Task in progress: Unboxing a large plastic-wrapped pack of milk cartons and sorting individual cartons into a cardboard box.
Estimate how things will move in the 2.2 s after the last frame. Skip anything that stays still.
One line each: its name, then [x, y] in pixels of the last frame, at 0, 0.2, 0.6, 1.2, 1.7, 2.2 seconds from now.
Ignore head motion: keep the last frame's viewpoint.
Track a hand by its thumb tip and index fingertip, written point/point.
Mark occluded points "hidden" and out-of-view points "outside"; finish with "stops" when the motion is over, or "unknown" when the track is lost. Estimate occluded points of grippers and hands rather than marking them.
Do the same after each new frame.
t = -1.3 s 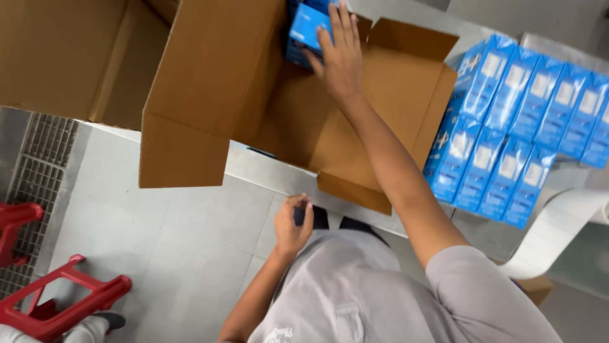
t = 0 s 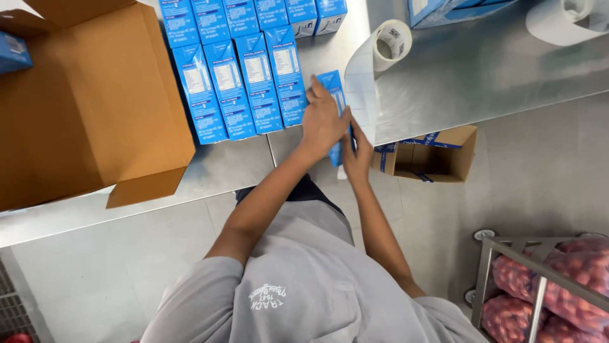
blue milk carton: [332, 114] [326, 93] [317, 68] stops
roll of white labels: [389, 44] [389, 44] [389, 44] [425, 56] [292, 108] hidden
blue milk carton: [13, 52] [13, 52] [13, 52] [13, 52] [13, 52] outside
left hand: [351, 109]/[313, 82] [352, 116]/[341, 97] [330, 142]/[327, 111] [271, 149]/[269, 126] [53, 156]/[27, 150] [124, 211]/[115, 199]
right hand: [345, 131]/[353, 115] [342, 108]/[343, 93] [338, 67]/[342, 56] [399, 72]/[430, 31] [94, 95]/[52, 41] outside

